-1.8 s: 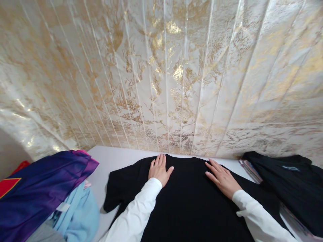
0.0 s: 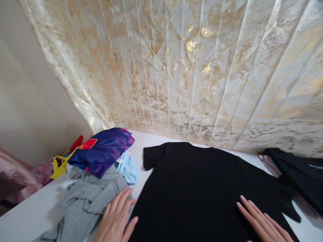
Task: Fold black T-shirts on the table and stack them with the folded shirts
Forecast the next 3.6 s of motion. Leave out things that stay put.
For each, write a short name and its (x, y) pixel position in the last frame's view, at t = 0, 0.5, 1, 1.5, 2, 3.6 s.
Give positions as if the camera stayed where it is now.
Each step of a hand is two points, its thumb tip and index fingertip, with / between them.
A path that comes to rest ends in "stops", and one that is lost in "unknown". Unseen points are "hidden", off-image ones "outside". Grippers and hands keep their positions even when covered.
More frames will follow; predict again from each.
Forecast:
left hand: (135, 214)/(139, 199) (132, 217)/(134, 211) (153, 189)/(161, 182) (174, 159)/(173, 150) (184, 154)/(181, 146) (182, 152)/(178, 144)

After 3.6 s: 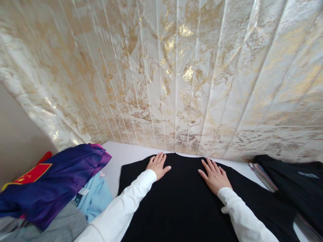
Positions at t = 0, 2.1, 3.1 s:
black T-shirt: (189, 205) (203, 204) (202, 207)
right hand: (200, 171)/(203, 161) (188, 164)/(189, 163) (196, 172)/(194, 168)

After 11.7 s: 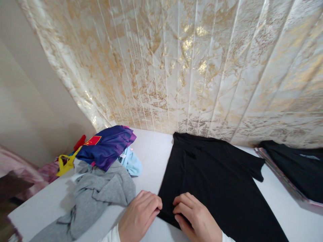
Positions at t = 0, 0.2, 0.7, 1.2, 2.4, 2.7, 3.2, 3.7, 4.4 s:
left hand: (156, 207)/(160, 213) (157, 207)/(160, 215) (158, 209)/(164, 211) (163, 215)/(165, 215) (161, 220)/(165, 224) (164, 227)/(170, 223) (177, 229)/(179, 219) (180, 231)/(181, 217) (167, 222)/(173, 214)
right hand: (180, 213)/(175, 218) (180, 212)/(175, 217) (180, 217)/(175, 217) (181, 218)/(179, 221) (182, 235)/(174, 229) (195, 218)/(180, 210) (179, 180)/(179, 173) (186, 175)/(179, 170) (174, 189)/(171, 173)

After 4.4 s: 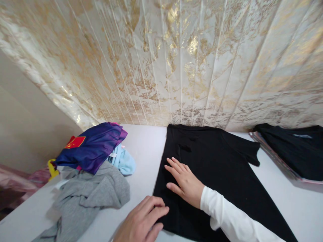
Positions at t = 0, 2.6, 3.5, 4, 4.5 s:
right hand: (169, 185)/(165, 169) (162, 161)/(164, 148) (161, 186)/(159, 180) (165, 215)/(160, 214) (162, 209)/(158, 210)

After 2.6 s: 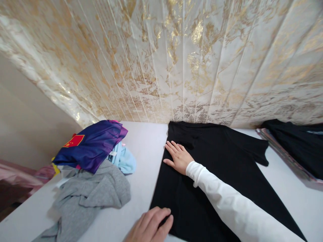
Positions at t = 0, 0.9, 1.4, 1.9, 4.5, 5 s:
black T-shirt: (212, 176) (214, 174) (213, 178) (213, 178) (199, 161) (198, 161)
right hand: (163, 160)/(166, 146) (163, 186)/(161, 180) (167, 218)/(161, 217) (164, 212)/(160, 212) (167, 150)/(164, 141) (168, 135)/(170, 127)

